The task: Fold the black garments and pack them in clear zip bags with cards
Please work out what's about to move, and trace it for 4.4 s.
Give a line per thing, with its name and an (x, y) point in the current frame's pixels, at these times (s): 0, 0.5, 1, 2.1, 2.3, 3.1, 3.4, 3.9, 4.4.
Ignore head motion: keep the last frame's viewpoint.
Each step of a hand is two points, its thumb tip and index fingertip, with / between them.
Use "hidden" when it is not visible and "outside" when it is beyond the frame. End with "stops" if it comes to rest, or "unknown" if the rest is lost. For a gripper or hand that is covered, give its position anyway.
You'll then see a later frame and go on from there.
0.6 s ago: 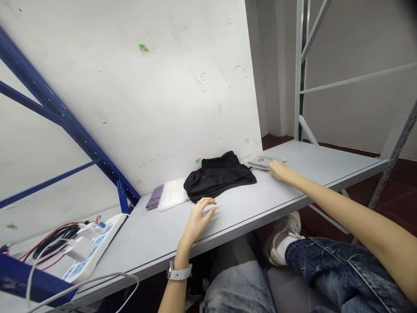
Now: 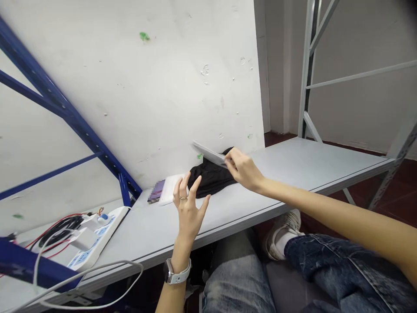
frosted zip bag with logo: (212, 156) (196, 200) (203, 202) (216, 204) (217, 205) (219, 208) (206, 207) (170, 187) (171, 188)
black garment: hidden hidden hidden hidden hidden (233, 207) (232, 207) (243, 199) (241, 200)
left hand: (208, 195)/(203, 180) (209, 198)/(212, 195) (220, 203)/(223, 202) (201, 224)/(202, 225) (205, 222)/(206, 227) (206, 216)/(218, 205) (181, 219)/(195, 206) (157, 202)/(164, 190) (172, 199)/(176, 190)
right hand: (228, 161)/(226, 164) (220, 195)/(218, 197) (222, 201)/(223, 201) (244, 214)/(241, 213) (238, 216)/(230, 220) (238, 197)/(231, 200) (237, 193)/(234, 197) (251, 187)/(243, 189) (250, 188)/(240, 190)

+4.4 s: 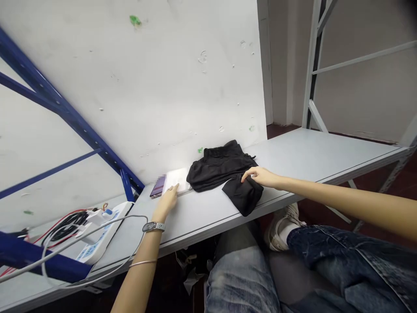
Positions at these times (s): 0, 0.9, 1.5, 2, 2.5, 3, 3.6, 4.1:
black garment: (243, 194) (232, 197) (245, 197) (235, 197) (239, 191) (223, 175) (222, 165) (221, 165)
left hand: (174, 194)/(178, 184) (218, 200)/(219, 186) (241, 193)/(247, 185) (192, 198)/(199, 185) (194, 194)/(194, 195) (167, 170)/(166, 169) (190, 182)/(195, 175) (234, 186)/(237, 179)
right hand: (252, 182)/(242, 184) (258, 177)/(248, 184) (255, 188)/(249, 180) (262, 176)/(261, 175) (267, 165)/(267, 163) unknown

